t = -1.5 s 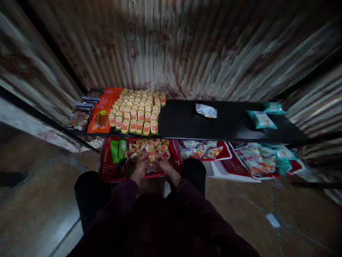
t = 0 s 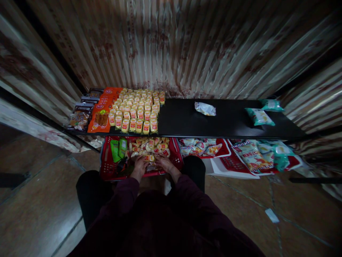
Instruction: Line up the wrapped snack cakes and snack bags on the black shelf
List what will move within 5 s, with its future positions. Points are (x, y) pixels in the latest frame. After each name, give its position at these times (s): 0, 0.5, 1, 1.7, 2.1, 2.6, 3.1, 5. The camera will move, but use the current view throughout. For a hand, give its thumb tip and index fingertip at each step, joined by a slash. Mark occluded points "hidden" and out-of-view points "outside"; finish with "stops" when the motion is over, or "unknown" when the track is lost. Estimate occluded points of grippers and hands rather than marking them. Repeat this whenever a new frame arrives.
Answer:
left hand: (147, 156)/(143, 155) (152, 159)/(150, 156) (153, 160)/(151, 154) (153, 157)/(150, 154) (151, 156)/(148, 154) (147, 157)/(148, 157) (148, 160)/(148, 158) unknown

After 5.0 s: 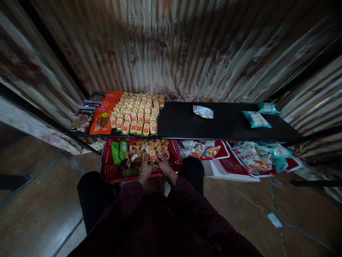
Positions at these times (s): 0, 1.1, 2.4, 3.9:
yellow wrapped snack cake with red label: (152, 156) (159, 146) (168, 121) (165, 106)
right hand: (154, 158)/(153, 155) (161, 152)/(159, 146) (169, 127)/(169, 123) (165, 112)/(165, 108)

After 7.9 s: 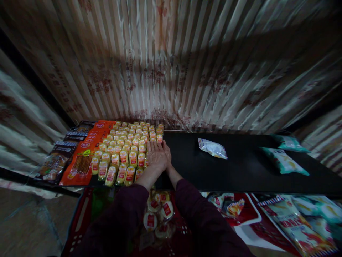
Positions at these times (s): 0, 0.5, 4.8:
left hand: (162, 152)/(159, 144) (166, 155)/(162, 147) (140, 222)/(141, 213)
right hand: (158, 149)/(161, 141) (165, 150)/(165, 144) (143, 218)/(142, 212)

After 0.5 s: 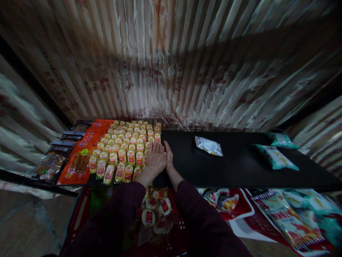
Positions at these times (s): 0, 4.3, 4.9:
left hand: (164, 153)/(160, 145) (139, 218)/(140, 210) (141, 222)/(142, 212)
right hand: (163, 148)/(164, 142) (142, 215)/(141, 208) (147, 221)/(148, 209)

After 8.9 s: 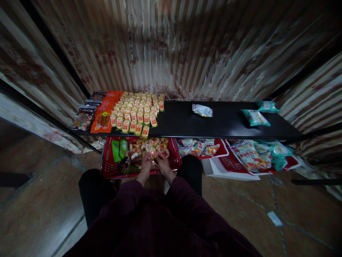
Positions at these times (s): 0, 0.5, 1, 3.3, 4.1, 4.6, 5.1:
yellow wrapped snack cake with red label: (153, 153) (153, 154) (150, 156) (155, 154) (157, 129) (155, 125) (155, 124)
left hand: (153, 160)/(152, 153) (154, 159)/(153, 153) (153, 158)/(150, 157) (152, 158)/(153, 153) (155, 138)/(156, 132) (153, 133)/(155, 127) (156, 130)/(157, 127)
right hand: (155, 156)/(155, 152) (154, 156)/(154, 152) (154, 158)/(151, 155) (154, 156)/(155, 150) (157, 134)/(158, 130) (157, 131)/(158, 127) (158, 130)/(157, 125)

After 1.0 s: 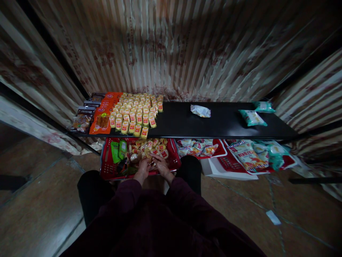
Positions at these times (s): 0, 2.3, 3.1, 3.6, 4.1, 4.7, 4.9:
yellow wrapped snack cake with red label: (149, 157) (154, 154) (156, 129) (154, 126) stops
left hand: (152, 159)/(150, 158) (152, 158)/(152, 153) (154, 139)/(155, 133) (152, 134)/(154, 128) (155, 131)/(156, 127) stops
right hand: (153, 159)/(150, 155) (153, 156)/(154, 151) (156, 135)/(157, 131) (156, 131)/(156, 128) (157, 130)/(156, 125) stops

